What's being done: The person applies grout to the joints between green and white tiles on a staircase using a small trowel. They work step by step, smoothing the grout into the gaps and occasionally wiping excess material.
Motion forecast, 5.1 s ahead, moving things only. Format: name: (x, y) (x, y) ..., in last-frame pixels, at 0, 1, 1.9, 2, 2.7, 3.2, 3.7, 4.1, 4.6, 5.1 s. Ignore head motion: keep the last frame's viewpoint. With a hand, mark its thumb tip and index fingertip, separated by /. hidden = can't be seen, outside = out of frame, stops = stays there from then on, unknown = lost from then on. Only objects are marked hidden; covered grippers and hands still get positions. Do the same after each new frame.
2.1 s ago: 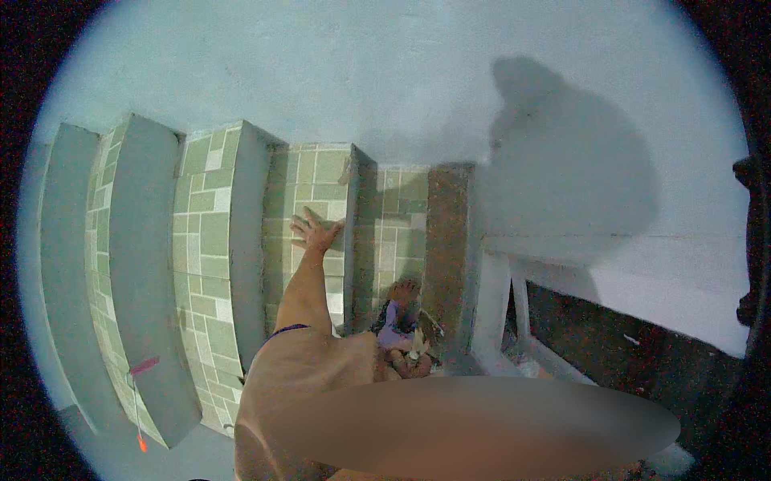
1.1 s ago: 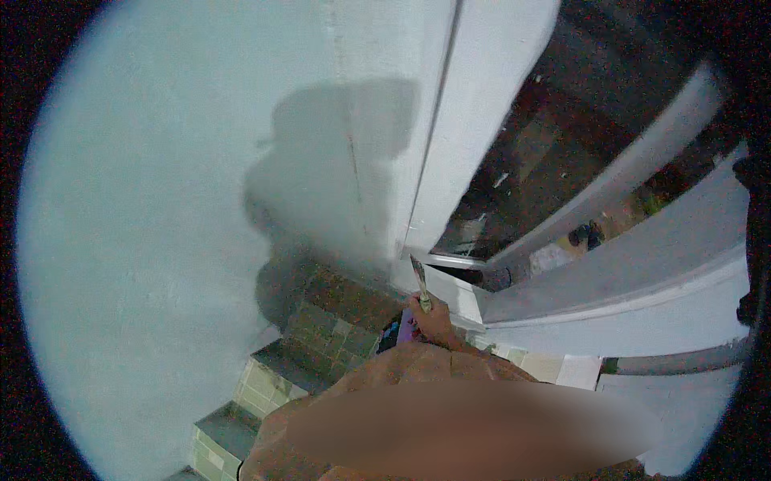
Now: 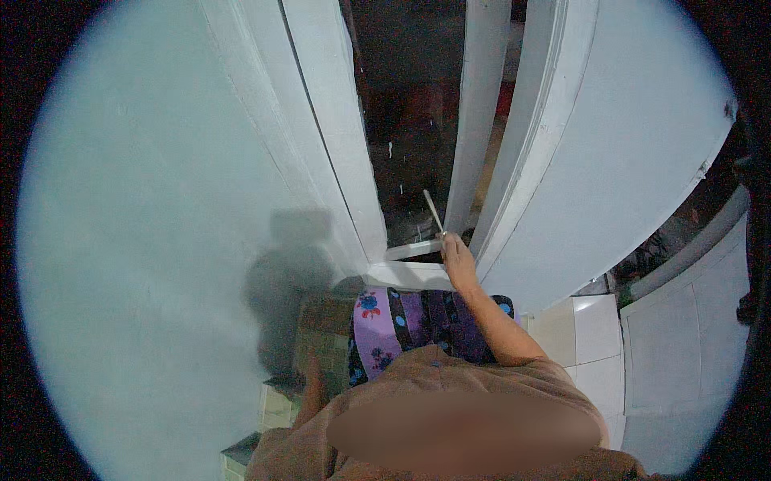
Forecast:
metal putty knife: (437, 219) (414, 191) (414, 193) (414, 192) (413, 192) (413, 191) (412, 191) stops
left hand: (314, 338)/(303, 334) (408, 192)/(406, 183) (407, 191)/(405, 182) (407, 191)/(405, 182) (406, 191)/(405, 183) stops
right hand: (443, 238)/(444, 238) (412, 212)/(411, 207) (413, 211)/(408, 211) (413, 211)/(408, 211) (412, 209)/(408, 211) (412, 209)/(408, 208) (411, 204)/(407, 204) stops

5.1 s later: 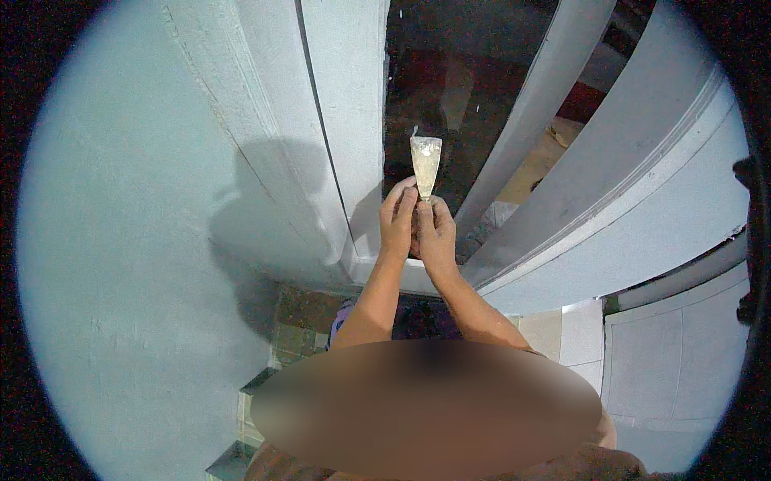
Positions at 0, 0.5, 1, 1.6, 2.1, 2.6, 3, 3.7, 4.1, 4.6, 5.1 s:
metal putty knife: (425, 180) (427, 176) (475, 164) (478, 160) (480, 158) (481, 156) (470, 159) (478, 153) (472, 158) (473, 156) (479, 154)
left hand: (411, 190)/(417, 179) (414, 194)/(417, 181) (412, 189)/(423, 178) (421, 193)/(429, 181) (421, 194)/(431, 182) (424, 195)/(432, 183) (429, 198)/(438, 186) (442, 210)/(447, 190) stops
right hand: (421, 201)/(415, 200) (423, 199)/(416, 197) (467, 184)/(454, 181) (471, 180)/(458, 176) (473, 179)/(460, 175) (474, 179)/(460, 173) (462, 178)/(449, 174) (470, 176)/(455, 171) stops

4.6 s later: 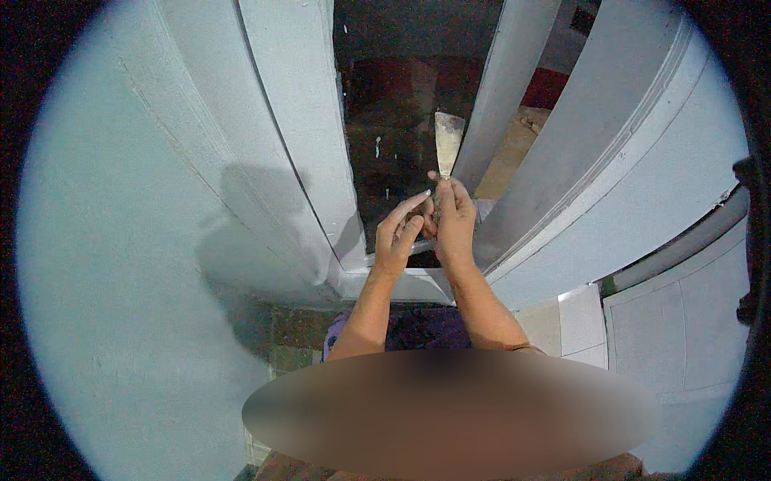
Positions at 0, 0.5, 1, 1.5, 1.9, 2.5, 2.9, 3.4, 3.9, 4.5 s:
metal putty knife: (446, 159) (451, 156) (449, 155) (423, 207) (408, 221) (402, 223) stops
left hand: (421, 218)/(424, 192) (424, 218)/(427, 193) (426, 218)/(427, 192) (416, 222)/(411, 225) (402, 222)/(408, 225) (395, 224)/(401, 225) (396, 222)/(398, 223) stops
right hand: (444, 179)/(430, 174) (445, 179)/(432, 174) (444, 179)/(430, 175) (419, 227)/(414, 228) (407, 243)/(400, 244) (399, 238)/(394, 241) stops

